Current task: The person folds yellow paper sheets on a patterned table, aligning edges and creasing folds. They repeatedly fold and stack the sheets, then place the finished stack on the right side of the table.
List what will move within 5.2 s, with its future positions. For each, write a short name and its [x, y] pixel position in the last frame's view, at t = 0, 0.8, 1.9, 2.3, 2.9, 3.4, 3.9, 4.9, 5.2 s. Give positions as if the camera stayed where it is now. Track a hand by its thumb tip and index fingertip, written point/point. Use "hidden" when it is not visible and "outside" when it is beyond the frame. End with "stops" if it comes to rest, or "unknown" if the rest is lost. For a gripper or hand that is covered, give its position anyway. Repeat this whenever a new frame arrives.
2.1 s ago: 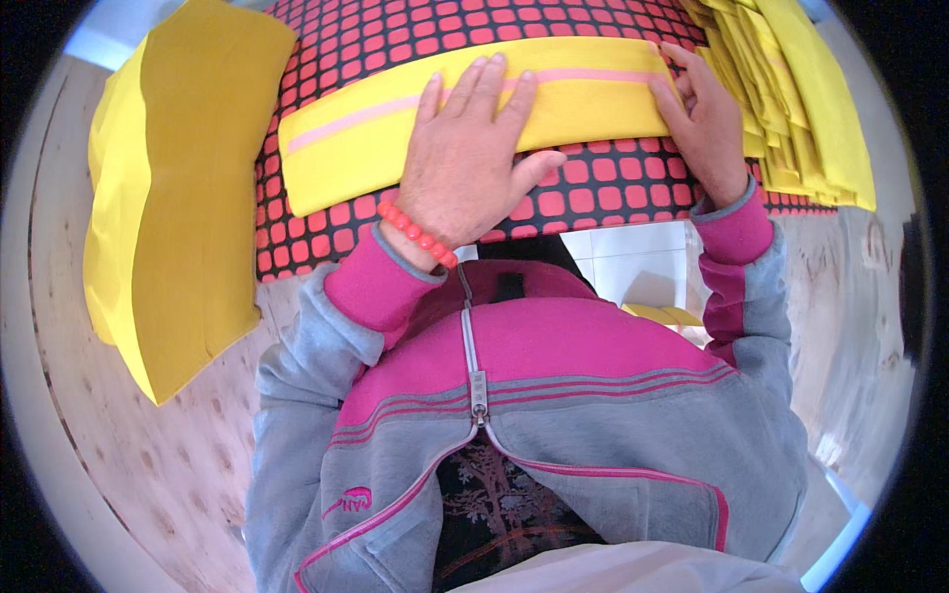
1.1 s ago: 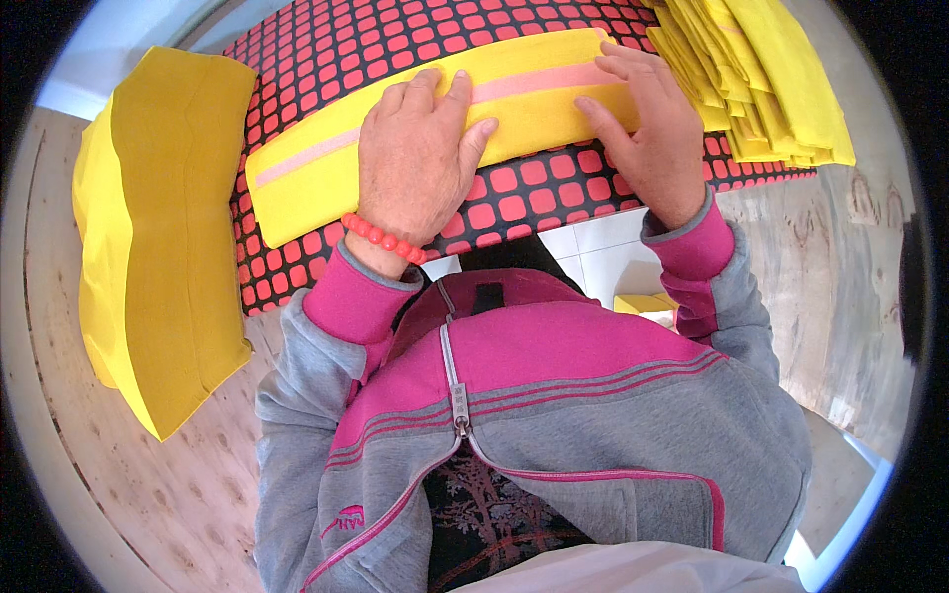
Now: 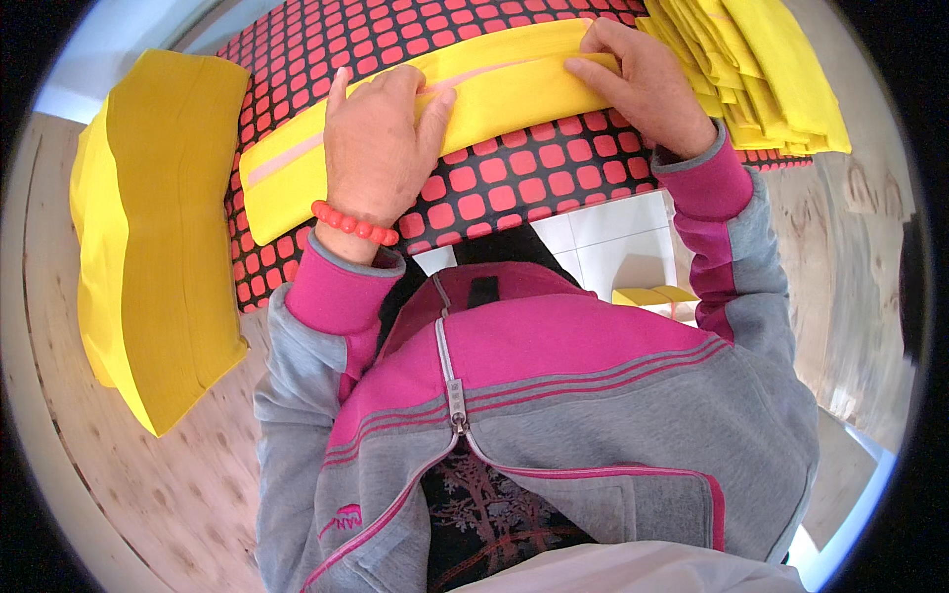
folded yellow paper with pink stripe: [434, 110] [413, 113] [413, 114] [409, 114] [417, 108] [428, 104] stops
left hand: [445, 95]/[418, 86] [452, 113]/[413, 83] [347, 160]/[320, 135] [356, 163]/[313, 134] [324, 141]/[315, 126] [458, 119]/[457, 69] [452, 121]/[455, 68] [456, 121]/[443, 68] [451, 117]/[440, 65]
right hand: [573, 63]/[596, 63] [597, 66]/[610, 64] [587, 64]/[604, 64] [593, 62]/[610, 62] [580, 57]/[596, 55] [575, 62]/[595, 59] [507, 104]/[511, 66] [526, 116]/[549, 83] [529, 119]/[551, 83]

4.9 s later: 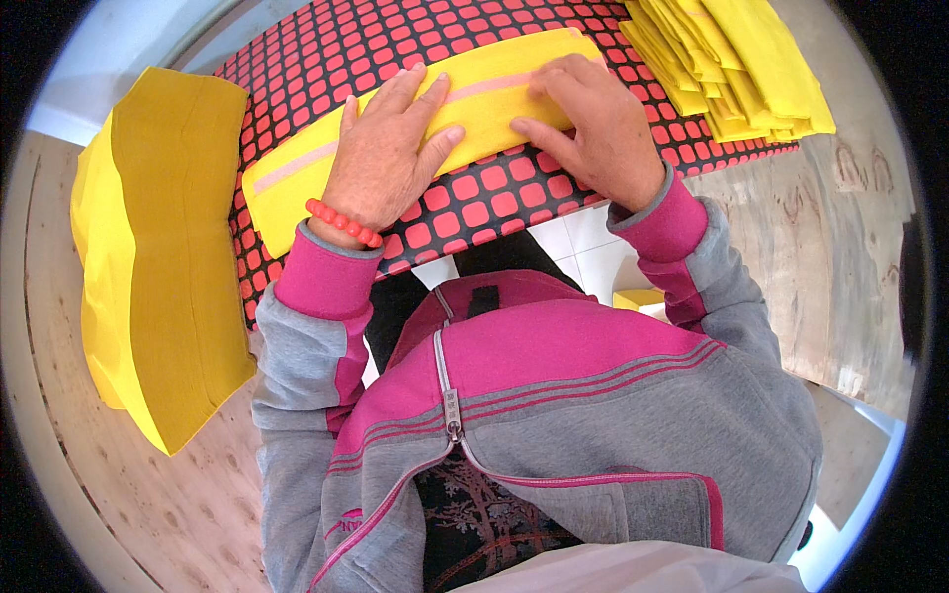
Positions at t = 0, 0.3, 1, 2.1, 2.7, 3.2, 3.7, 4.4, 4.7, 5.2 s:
folded yellow paper with pink stripe: [426, 119] [426, 119] [428, 119] [417, 132] [408, 136] [409, 137] [413, 137] [426, 127] [426, 128] [412, 139]
left hand: [454, 132]/[439, 82] [449, 128]/[436, 79] [448, 124]/[436, 81] [448, 120]/[437, 82] [401, 147]/[371, 149] [395, 153]/[367, 156] [372, 154]/[356, 146] [393, 148]/[400, 113] [404, 160]/[403, 124] [392, 163]/[416, 127]
right hand: [521, 123]/[542, 91] [525, 126]/[543, 91] [504, 113]/[520, 70] [496, 105]/[497, 66] [486, 114]/[484, 65] [493, 127]/[487, 77] [491, 120]/[490, 86] [486, 125]/[489, 93] [507, 105]/[523, 76] [542, 97]/[552, 84]

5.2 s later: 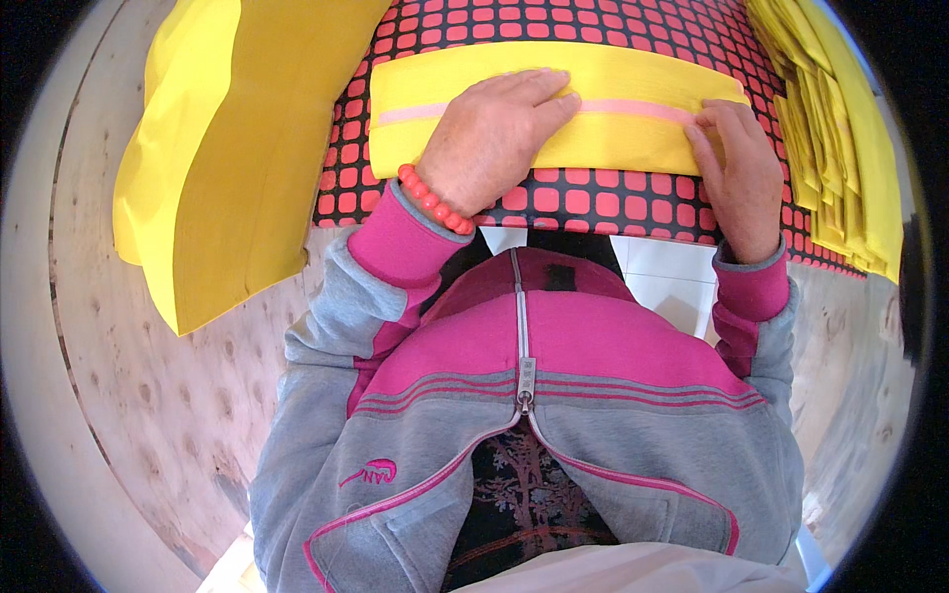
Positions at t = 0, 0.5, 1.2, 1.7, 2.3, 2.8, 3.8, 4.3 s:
folded yellow paper with pink stripe: [566, 105] [584, 104] [586, 104] [587, 103] [574, 101] [568, 101] [577, 103] [578, 101]
left hand: [539, 119]/[577, 96] [536, 106]/[554, 91] [540, 94]/[551, 79] [550, 98]/[552, 81] [556, 113]/[552, 81] [545, 107]/[540, 81] [525, 108]/[511, 105] [507, 119]/[481, 79]
right hand: [696, 127]/[709, 120] [640, 143]/[655, 105] [603, 152]/[634, 111] [603, 123]/[627, 111] [608, 112]/[626, 106] [608, 113]/[629, 108] [622, 113]/[638, 107] [622, 113]/[639, 107]

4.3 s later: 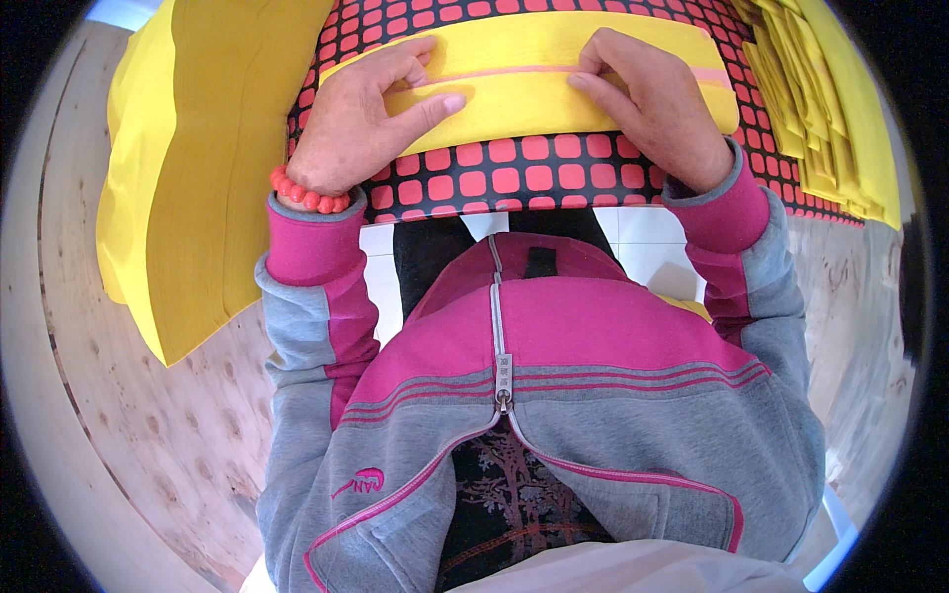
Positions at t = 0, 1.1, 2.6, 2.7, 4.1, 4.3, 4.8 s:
left hand: [456, 104]/[426, 68] [424, 96]/[400, 103] [613, 146]/[600, 59] [599, 134]/[578, 49] [418, 122]/[365, 73] [404, 122]/[360, 85] [461, 80]/[413, 28]
right hand: [576, 79]/[594, 70] [700, 88]/[707, 87] [699, 78]/[710, 81] [700, 76]/[711, 79] [681, 81]/[678, 38] [693, 69]/[699, 27] [632, 51]/[626, 13]

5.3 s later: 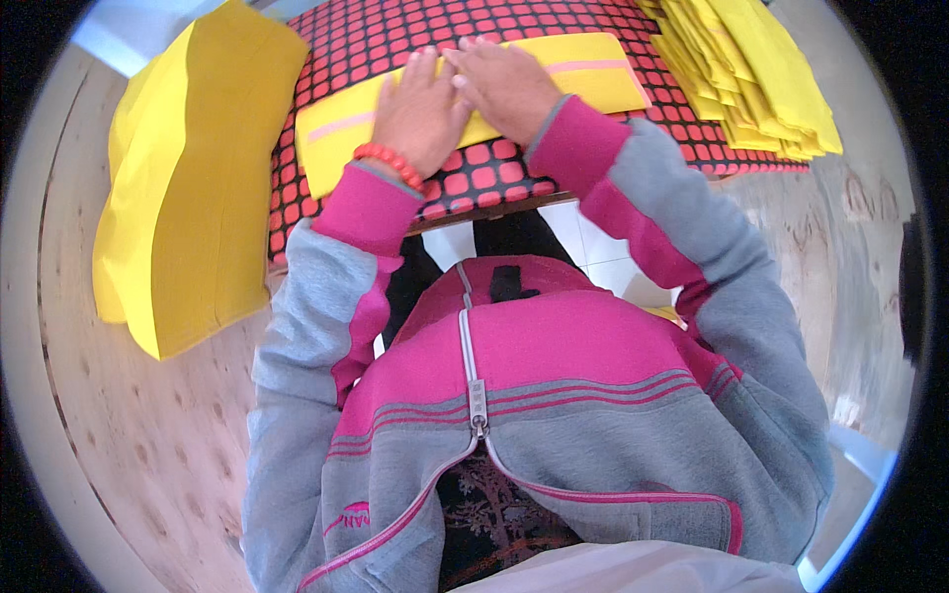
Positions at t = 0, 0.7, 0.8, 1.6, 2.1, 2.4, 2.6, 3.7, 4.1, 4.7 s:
folded yellow paper with pink stripe: [472, 93] [471, 95] [469, 97] [477, 96] [472, 98] [471, 100] [471, 101] [466, 179] [505, 172] [436, 28]
left hand: [467, 97]/[439, 53] [460, 96]/[437, 54] [401, 111]/[375, 75] [369, 123]/[333, 92] [359, 132]/[327, 101] [470, 93]/[448, 53] [434, 109]/[404, 65] [456, 205]/[476, 186] [485, 200]/[501, 168] [414, 68]/[426, 47]
right hand: [461, 85]/[453, 59] [495, 73]/[487, 47] [547, 66]/[542, 37] [621, 58]/[627, 39] [587, 72]/[584, 43] [471, 74]/[459, 43] [493, 79]/[481, 48] [572, 171]/[580, 201] [435, 48]/[416, 73] outside

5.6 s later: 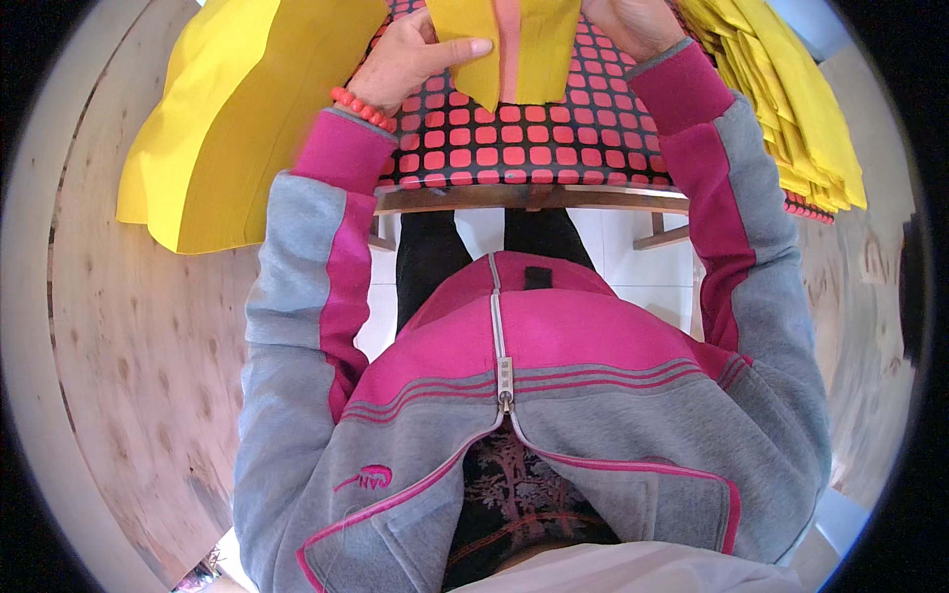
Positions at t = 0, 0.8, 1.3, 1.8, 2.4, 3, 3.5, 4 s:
folded yellow paper with pink stripe: [506, 15] [507, 23] [499, 70] [499, 73] [499, 75] [503, 71] [505, 82] [499, 70]
left hand: [470, 39]/[471, 21] [493, 50]/[498, 36] [472, 106]/[468, 93] [476, 24]/[465, 1] [503, 49]/[502, 19] [519, 82]/[515, 41] [512, 102]/[511, 46] [497, 32]/[500, 5]
right hand: outside outside [560, 30]/[549, 44] [572, 13]/[569, 17] [572, 9]/[571, 4] [473, 34]/[457, 22] outside outside

